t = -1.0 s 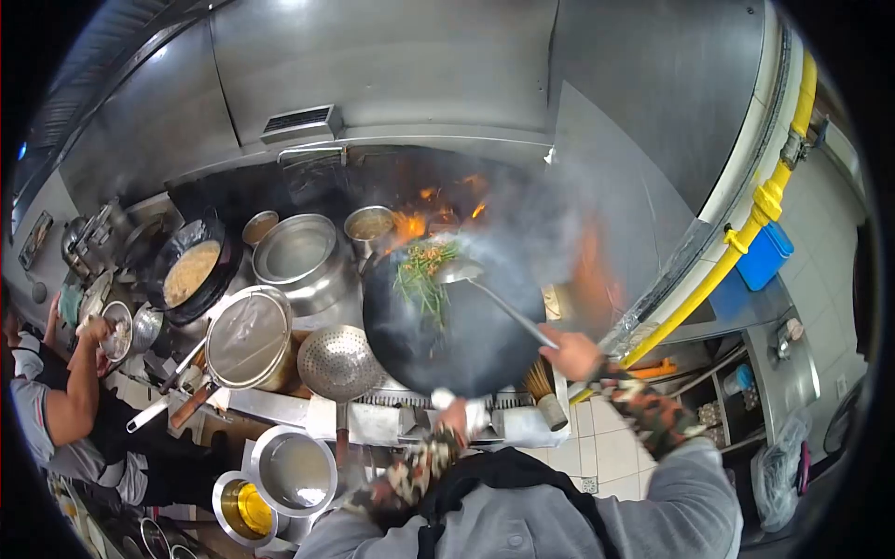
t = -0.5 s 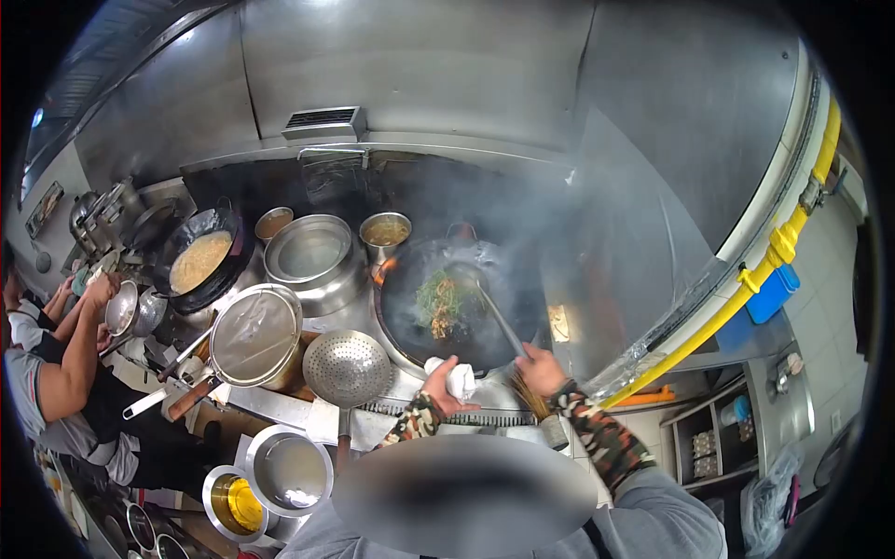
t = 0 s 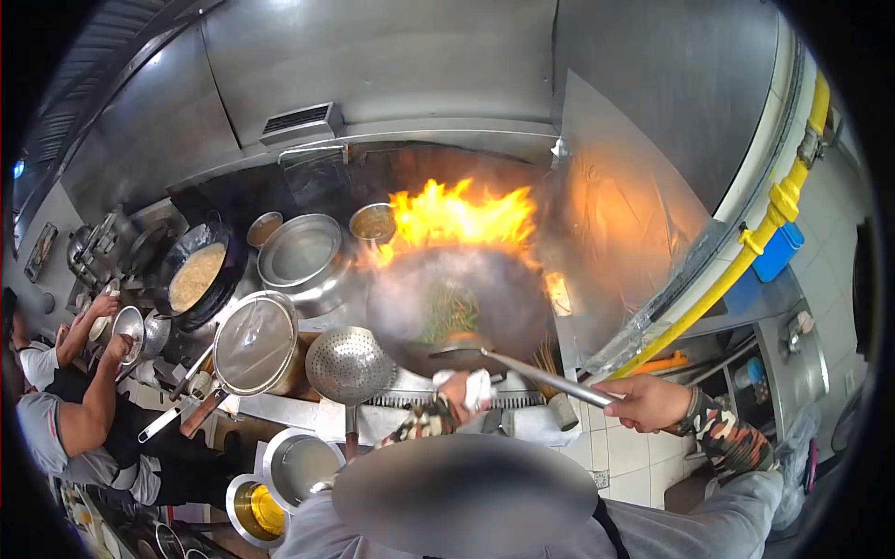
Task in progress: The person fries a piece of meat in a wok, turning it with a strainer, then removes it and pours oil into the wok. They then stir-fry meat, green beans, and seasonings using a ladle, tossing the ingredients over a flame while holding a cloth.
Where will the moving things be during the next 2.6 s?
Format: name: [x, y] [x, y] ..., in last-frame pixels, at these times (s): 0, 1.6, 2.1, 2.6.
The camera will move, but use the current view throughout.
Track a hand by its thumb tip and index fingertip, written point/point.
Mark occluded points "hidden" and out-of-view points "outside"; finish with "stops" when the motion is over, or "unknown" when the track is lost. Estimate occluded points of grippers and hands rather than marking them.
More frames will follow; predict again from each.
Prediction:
large black wok: [457, 309] [459, 322] [467, 331] [460, 308]
long metal ladle: [527, 370] [504, 314] stops
white cloth: [470, 387] [478, 414] [478, 424] [465, 397]
green bean and meat stir-fry: [450, 316] [448, 269] [442, 254] [428, 286]
left hand: [472, 364]/[480, 368] [485, 428]/[488, 411] [479, 412]/[478, 410] [467, 390]/[473, 395]
right hand: [600, 407]/[585, 388] [552, 363]/[549, 332] [541, 358]/[542, 328] [547, 360]/[542, 337]

